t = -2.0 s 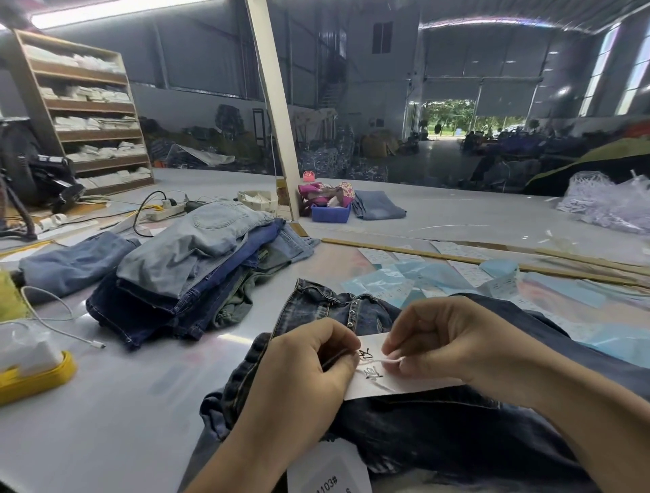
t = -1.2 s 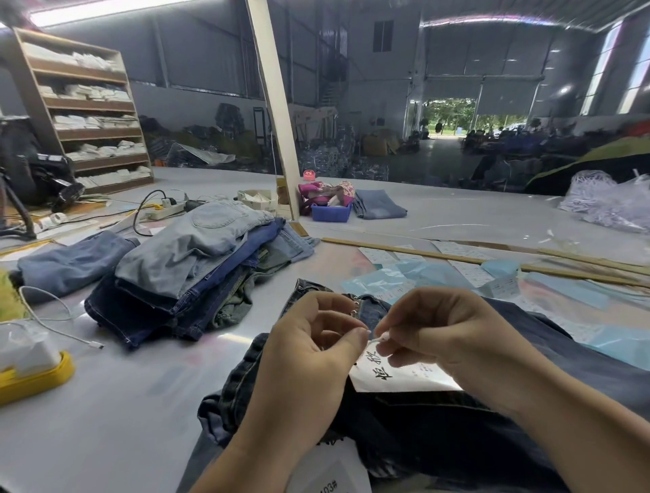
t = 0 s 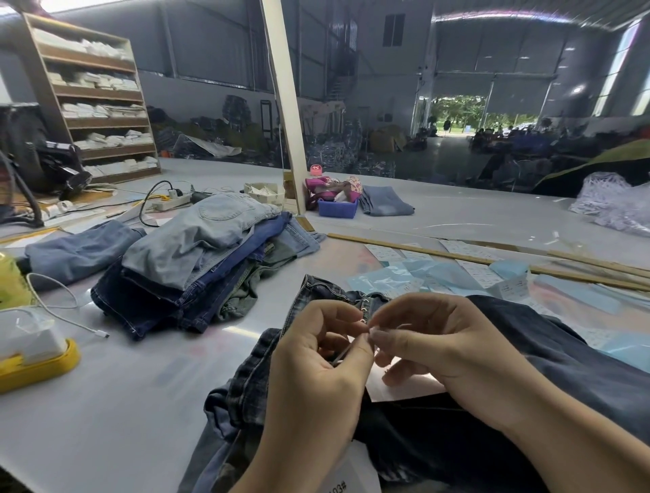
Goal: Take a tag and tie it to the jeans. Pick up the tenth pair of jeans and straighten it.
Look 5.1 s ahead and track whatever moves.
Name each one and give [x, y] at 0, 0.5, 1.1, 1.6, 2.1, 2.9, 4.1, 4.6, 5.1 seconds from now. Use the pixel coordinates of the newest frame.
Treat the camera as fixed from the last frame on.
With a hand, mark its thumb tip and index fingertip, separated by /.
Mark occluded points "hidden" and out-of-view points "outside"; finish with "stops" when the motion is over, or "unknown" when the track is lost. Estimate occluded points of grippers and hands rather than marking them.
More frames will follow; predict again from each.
white paper hang tag: [400, 384] [398, 381] [398, 382] [395, 381] [414, 368] hidden hidden hidden hidden
white tag string: [370, 333] [370, 339] [370, 343] [361, 343] [334, 363] stops
black washed jeans: [442, 427] [442, 427] [442, 427] [442, 427] [333, 323] hidden hidden hidden hidden
light blue jeans: [197, 236] [197, 236] [197, 236] [197, 236] [197, 236] hidden [231, 249] hidden hidden
left hand: [371, 335]/[370, 320] [371, 334]/[364, 326] [378, 356]/[371, 328] [373, 358]/[368, 341] [342, 290]/[335, 296] unknown
right hand: [362, 352]/[366, 340] [364, 356]/[373, 349] [365, 363]/[372, 360] [360, 361]/[363, 358] [356, 321]/[364, 322] unknown

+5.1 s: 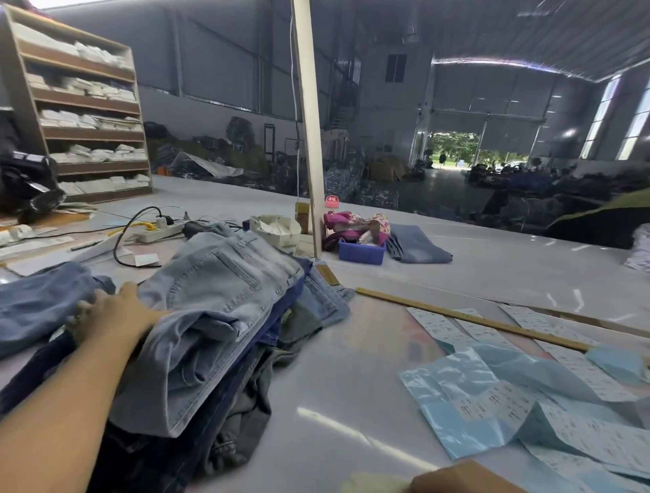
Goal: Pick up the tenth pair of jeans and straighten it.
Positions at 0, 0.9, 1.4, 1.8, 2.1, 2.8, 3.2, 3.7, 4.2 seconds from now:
bright blue jeans: [276, 313] hidden hidden hidden hidden hidden outside outside [294, 486]

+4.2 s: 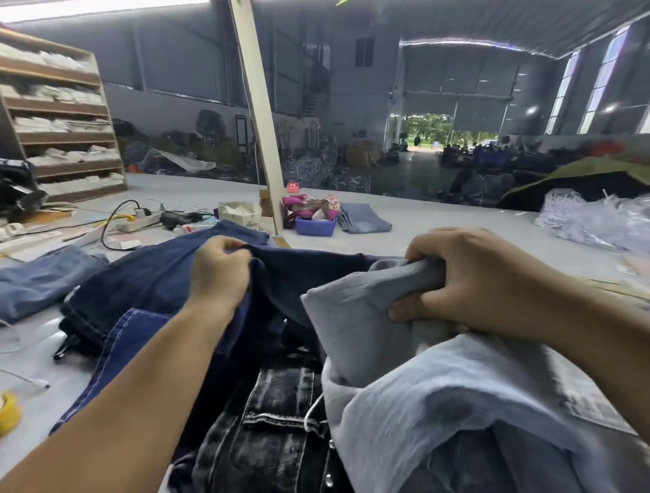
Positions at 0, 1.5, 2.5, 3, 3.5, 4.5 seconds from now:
light blue jeans: [457, 391] [462, 397] [399, 378] [399, 370] [376, 372] [398, 412]
left hand: [240, 253]/[247, 245] [380, 405]/[374, 329] [440, 420]/[419, 364] outside/[643, 451] [549, 437]/[557, 433] [515, 371]/[499, 368]
right hand: [392, 317]/[408, 281] [356, 305]/[386, 296] [627, 375]/[633, 358] outside/[597, 386] [582, 391]/[568, 398] [509, 354]/[511, 375]

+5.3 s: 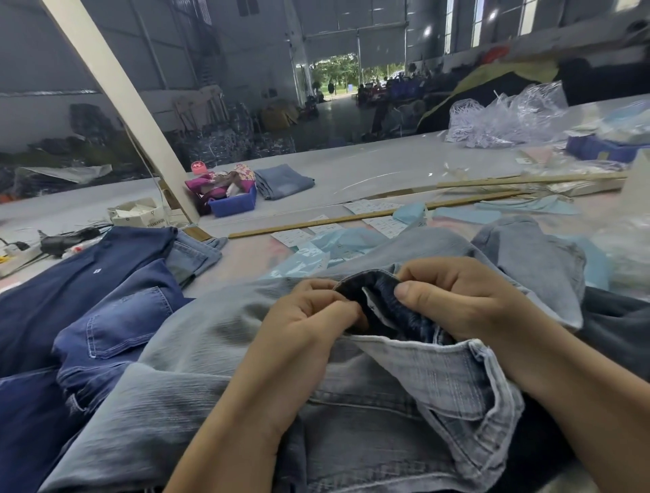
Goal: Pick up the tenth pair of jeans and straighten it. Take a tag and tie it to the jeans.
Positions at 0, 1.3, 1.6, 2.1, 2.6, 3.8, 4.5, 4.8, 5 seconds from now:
light blue jeans: [335, 386] [311, 327] [394, 313] stops
blue label backing strip: [310, 259] [310, 259] [310, 259] [310, 259] [337, 260] [346, 260] [321, 257] [326, 261] [335, 268]
left hand: [362, 310]/[371, 330] [605, 345]/[548, 170] [412, 204]/[429, 181] [329, 230]/[325, 225] [340, 283]/[326, 278] [367, 256]/[365, 260] [318, 259]/[316, 240] [343, 292]/[321, 266] [353, 295]/[327, 272]
right hand: [393, 290]/[401, 309] [502, 230]/[477, 237] [452, 166]/[449, 174] [381, 232]/[383, 233] [390, 291]/[388, 280] [363, 270]/[364, 274] [372, 279]/[370, 277] [366, 281]/[360, 278] [365, 282]/[358, 277]

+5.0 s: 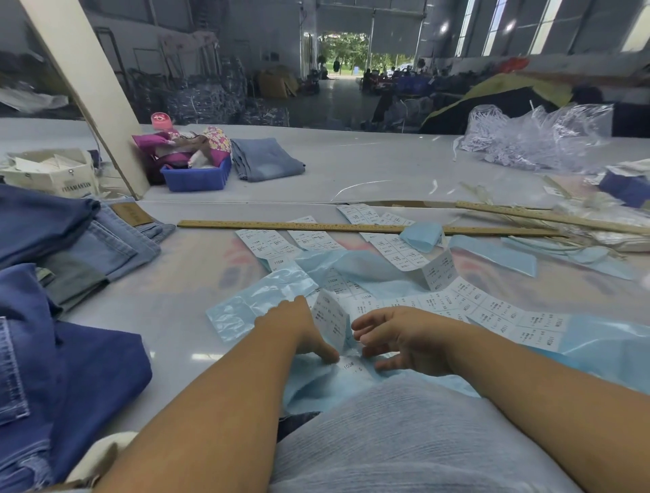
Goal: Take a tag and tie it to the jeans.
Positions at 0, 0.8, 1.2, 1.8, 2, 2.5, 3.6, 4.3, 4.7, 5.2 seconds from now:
blue label backing strip: [320, 330] [323, 337] [331, 328] [355, 322] [361, 342] [354, 354] [561, 360] [540, 358] outside outside
white size sticker: hidden [354, 294] [352, 278] [365, 269] [369, 273] [373, 292] hidden [565, 198] [624, 307] outside
left hand: [338, 359]/[304, 309] [337, 291]/[328, 298] [327, 269]/[326, 287] [345, 284]/[333, 262] [371, 286]/[371, 267] [367, 292]/[364, 305] [510, 326]/[509, 335] [575, 171]/[567, 186] outside outside
right hand: [361, 350]/[350, 335] [368, 318]/[364, 327] [352, 324]/[349, 335] [370, 316]/[359, 304] [369, 319]/[356, 305] [371, 333]/[356, 323] [519, 366]/[497, 363] [556, 391]/[561, 397] outside outside

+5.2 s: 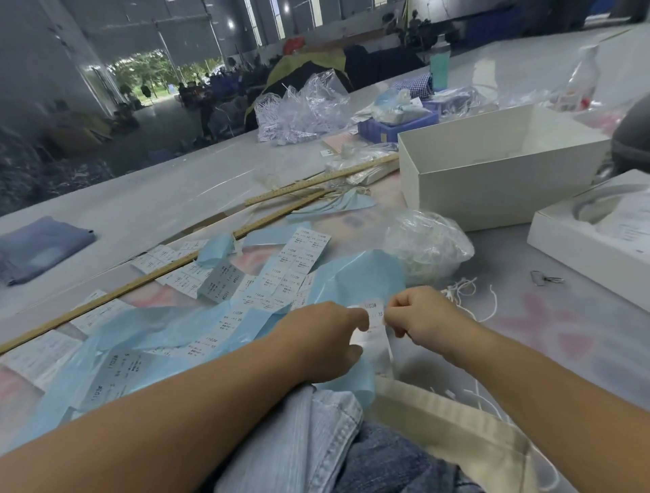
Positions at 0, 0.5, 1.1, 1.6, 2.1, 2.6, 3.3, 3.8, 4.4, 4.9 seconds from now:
white size sticker: [372, 323] [363, 341] [366, 337] [366, 337] [370, 332] [359, 305] [380, 313] [418, 321] outside hidden
white paper hang tag: [374, 341] [374, 341] [374, 341] [374, 341] [371, 342] [359, 328] [373, 331] [430, 337] outside hidden
white tag string: hidden hidden [446, 315] [430, 311] [399, 327] hidden hidden hidden [197, 385] hidden
left hand: [364, 340]/[369, 320] [343, 348]/[367, 339] [353, 341]/[331, 340] [368, 342]/[334, 342] [366, 338]/[339, 338] [338, 310]/[344, 307] [357, 302]/[349, 318] [358, 275]/[357, 310] [15, 406]/outside unknown
right hand: [387, 319]/[393, 329] [375, 330]/[397, 334] [441, 328]/[450, 337] [424, 300]/[426, 310] [386, 338]/[397, 342] [373, 317]/[386, 330] [382, 315]/[397, 321] [417, 313]/[401, 330] [211, 422]/[181, 419] unknown

